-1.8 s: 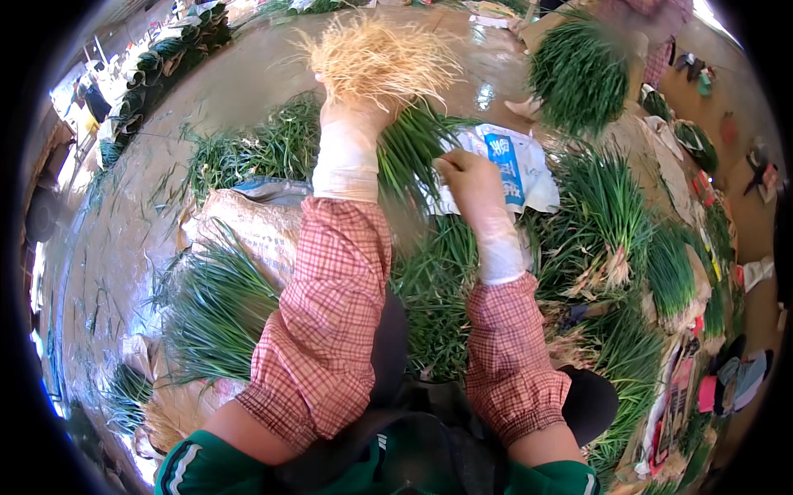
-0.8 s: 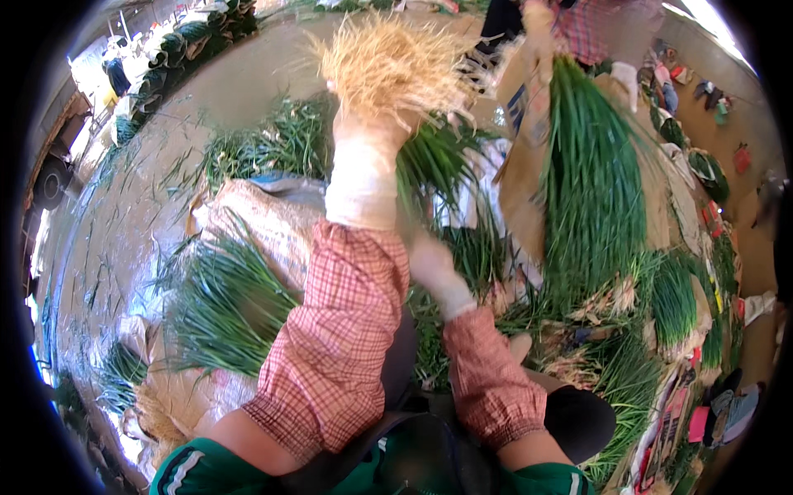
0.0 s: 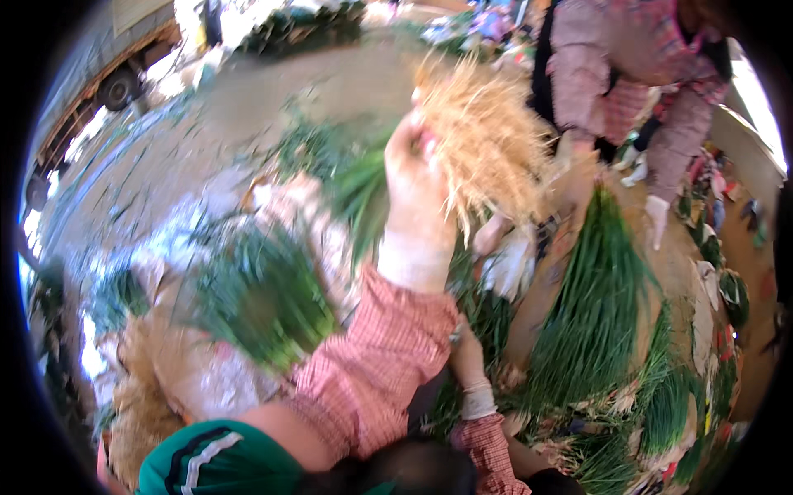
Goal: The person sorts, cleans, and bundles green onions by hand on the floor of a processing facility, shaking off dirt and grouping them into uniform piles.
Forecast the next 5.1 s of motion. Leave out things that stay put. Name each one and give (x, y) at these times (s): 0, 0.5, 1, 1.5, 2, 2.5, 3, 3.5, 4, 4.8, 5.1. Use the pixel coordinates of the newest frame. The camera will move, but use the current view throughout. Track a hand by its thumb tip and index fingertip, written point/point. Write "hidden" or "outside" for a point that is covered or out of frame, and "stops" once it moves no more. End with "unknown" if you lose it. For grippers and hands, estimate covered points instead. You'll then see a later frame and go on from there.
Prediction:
green onion bunch with long pale roots: (452, 151) (234, 218) (283, 307) (289, 299) (277, 278) stops
thick green onion bunch with pink bulbs: (597, 278) (597, 278) (597, 278) (597, 278) (597, 278) (597, 278) (633, 226) (641, 220) (656, 203) (652, 343) (553, 334)
left hand: (424, 112)/(445, 104) (220, 231)/(239, 220) (334, 335)/(346, 338) (316, 337)/(318, 339) (525, 278)/(543, 262) (620, 230)/(603, 192) (614, 198)/(579, 186) (626, 199)/(598, 198) (652, 210)/(647, 202) (657, 365)/(676, 331) (558, 351)/(571, 318)
right hand: (440, 339)/(463, 314) (482, 374)/(493, 359) (487, 375)/(493, 367) (481, 372)/(489, 361) (668, 244)/(665, 237) (628, 199)/(633, 215) (612, 199)/(614, 207) (616, 205)/(616, 212) (648, 207)/(642, 204) (663, 342)/(665, 330) (566, 332)/(576, 315)

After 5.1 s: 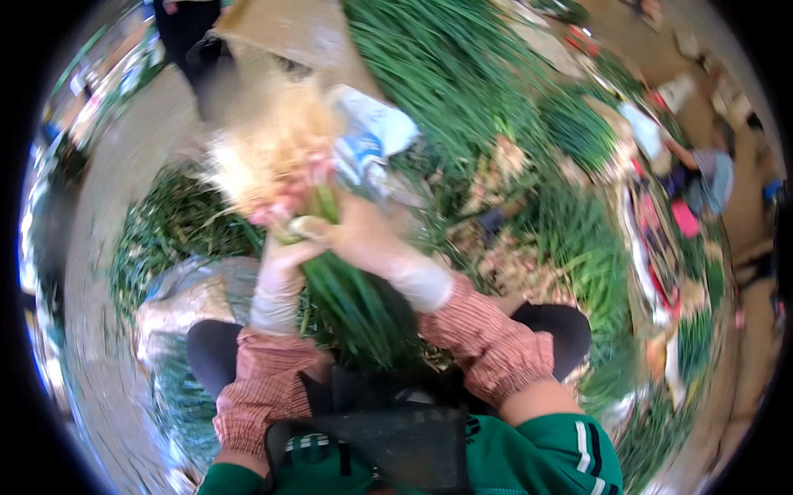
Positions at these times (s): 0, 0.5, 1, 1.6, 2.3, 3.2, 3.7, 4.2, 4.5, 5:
thick green onion bunch with pink bulbs: (316, 229) (301, 234) (248, 247) (168, 249) (606, 317) (658, 356) (594, 369) (602, 366) stops
left hand: (328, 241)/(316, 197) (324, 256)/(320, 212) (297, 216)/(297, 178) (226, 214)/(180, 178) (601, 316)/(616, 322) (670, 359)/(672, 365) (576, 376)/(581, 385) (587, 372)/(598, 382) (606, 309)/(616, 302) (291, 229)/(298, 210)
right hand: (306, 224)/(318, 190) (287, 232)/(295, 159) (252, 203)/(259, 155) (239, 171)/(244, 117) (623, 320)/(599, 306) (669, 372)/(658, 352) (583, 397)/(576, 385) (566, 427)/(582, 414) (577, 399)/(588, 384) (552, 291)/(550, 271)

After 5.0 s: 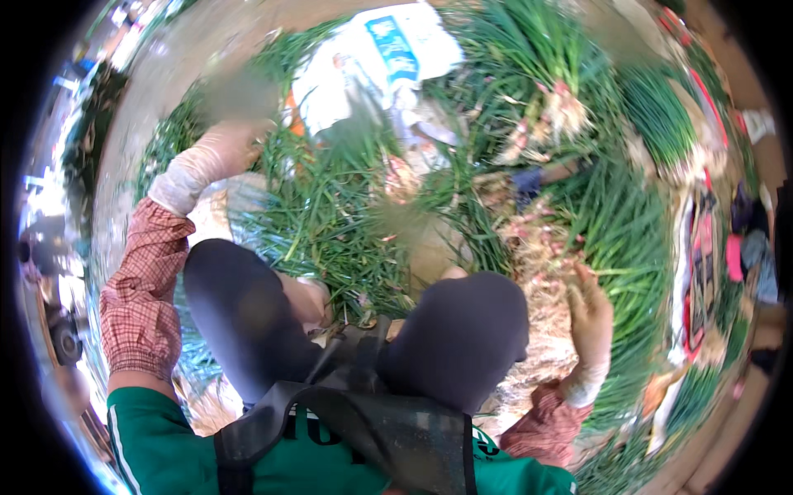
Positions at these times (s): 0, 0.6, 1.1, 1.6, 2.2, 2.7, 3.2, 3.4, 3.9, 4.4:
small loose bunch of green onions: (378, 148) (367, 155) (381, 120) (375, 36) (324, 110) (275, 106) stops
neat fan-shaped bunch of green onions: hidden hidden hidden hidden hidden (329, 169) (298, 161) (284, 165) (321, 168) (304, 160)
left hand: (266, 151)/(278, 131) (358, 225)/(357, 219) (341, 236)/(345, 230) (339, 207)/(344, 201) (332, 190)/(342, 187) (335, 181)/(339, 185) (303, 167)/(315, 162) (294, 168)/(310, 159) (337, 181)/(342, 184) (320, 169)/(333, 168)
right hand: (570, 289)/(576, 263) (408, 163)/(427, 149) (451, 144)/(453, 136) (424, 67)/(437, 49) (380, 133)/(387, 131) (329, 164)/(336, 167) (358, 138)/(366, 140) (352, 161)/(357, 165) (337, 162)/(343, 165) (386, 144)/(398, 144)

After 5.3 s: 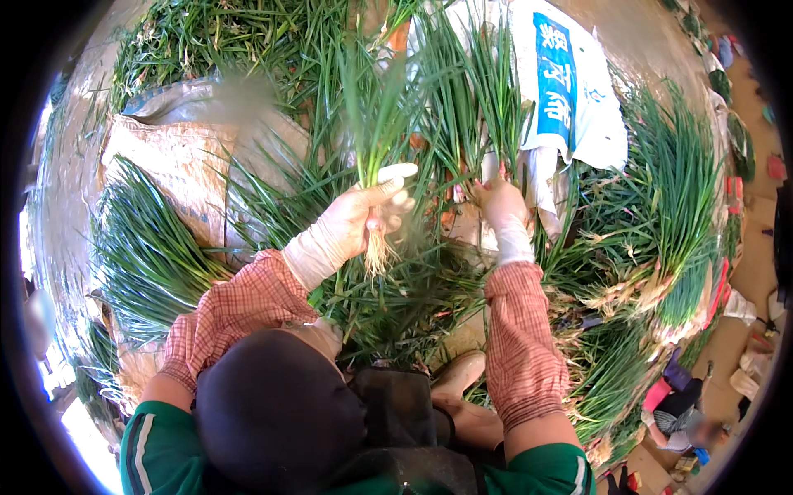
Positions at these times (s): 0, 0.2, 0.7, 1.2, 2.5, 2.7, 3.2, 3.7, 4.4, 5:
neat fan-shaped bunch of green onions: (372, 161) (370, 167) (383, 177) (373, 172) (394, 176) (394, 175) (386, 170) (378, 170) (364, 177) (372, 182)
left hand: (395, 183)/(410, 175) (395, 193)/(408, 179) (405, 220)/(413, 221) (396, 209)/(408, 206) (407, 222)/(409, 227) (405, 223)/(408, 227) (408, 208)/(418, 206) (394, 208)/(398, 196) (389, 228)/(392, 223) (397, 241)/(390, 235)
right hand: (483, 181)/(491, 186) (481, 185)/(485, 191) (423, 186)/(414, 185) (439, 183)/(439, 186) (426, 223)/(427, 226) (419, 198)/(417, 201) (486, 164)/(496, 160) (420, 205)/(411, 208) (451, 228)/(456, 221) (411, 204)/(405, 206)

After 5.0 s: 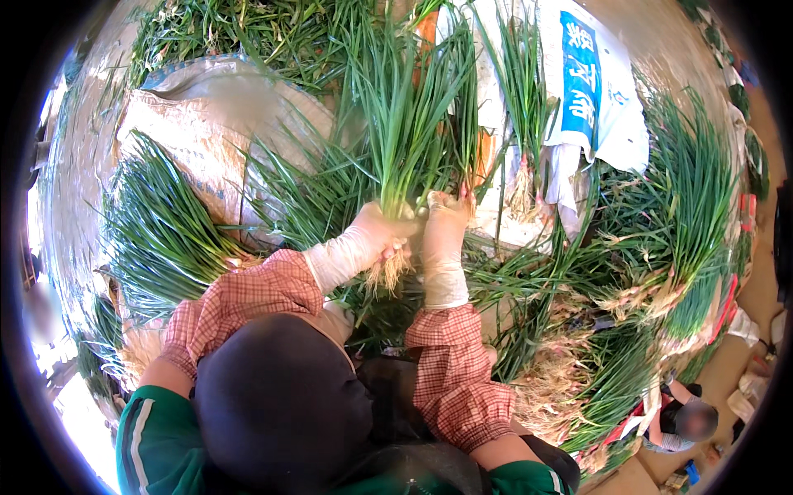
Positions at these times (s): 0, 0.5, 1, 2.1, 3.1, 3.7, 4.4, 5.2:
neat fan-shaped bunch of green onions: (396, 167) (395, 161) (387, 148) (406, 164) (394, 155) (401, 162) (400, 160) (395, 136)
left hand: (419, 227)/(412, 222) (404, 212)/(404, 205) (407, 188)/(407, 188) (411, 208)/(421, 201) (411, 199)/(419, 193) (414, 215)/(413, 210) (426, 211)/(420, 208) (415, 177)/(422, 173)
right hand: (435, 192)/(428, 193) (435, 198)/(424, 195) (477, 198)/(486, 204) (410, 196)/(409, 196) (451, 197)/(458, 199) (424, 185)/(422, 191) (465, 173)/(467, 175) (521, 162)/(528, 171)

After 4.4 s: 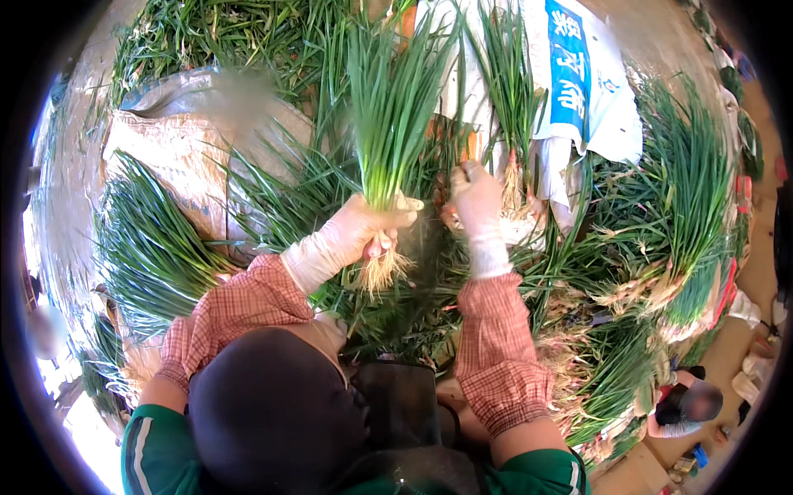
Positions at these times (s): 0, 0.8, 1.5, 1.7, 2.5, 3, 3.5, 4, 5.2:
small loose bunch of green onions: (513, 121) (524, 109) (535, 134) (535, 134) (535, 134) (535, 134) (535, 134) (535, 134) hidden
neat fan-shaped bunch of green onions: (384, 163) (377, 140) (393, 162) (391, 158) (382, 153) (389, 166) (397, 156) (384, 155) (390, 186)
left hand: (413, 217)/(408, 213) (399, 183)/(407, 177) (408, 218)/(411, 213) (402, 204)/(412, 190) (407, 212)/(400, 208) (407, 215)/(407, 211) (416, 209)/(417, 205) (405, 198)/(410, 190) (399, 251)/(417, 230)
right hand: (455, 172)/(457, 174) (514, 157)/(521, 167) (433, 187)/(427, 194) (450, 198)/(459, 199) (443, 205)/(432, 215) (425, 166)/(419, 169) (426, 224)/(433, 236) (452, 191)/(441, 204) (438, 194)/(462, 191)

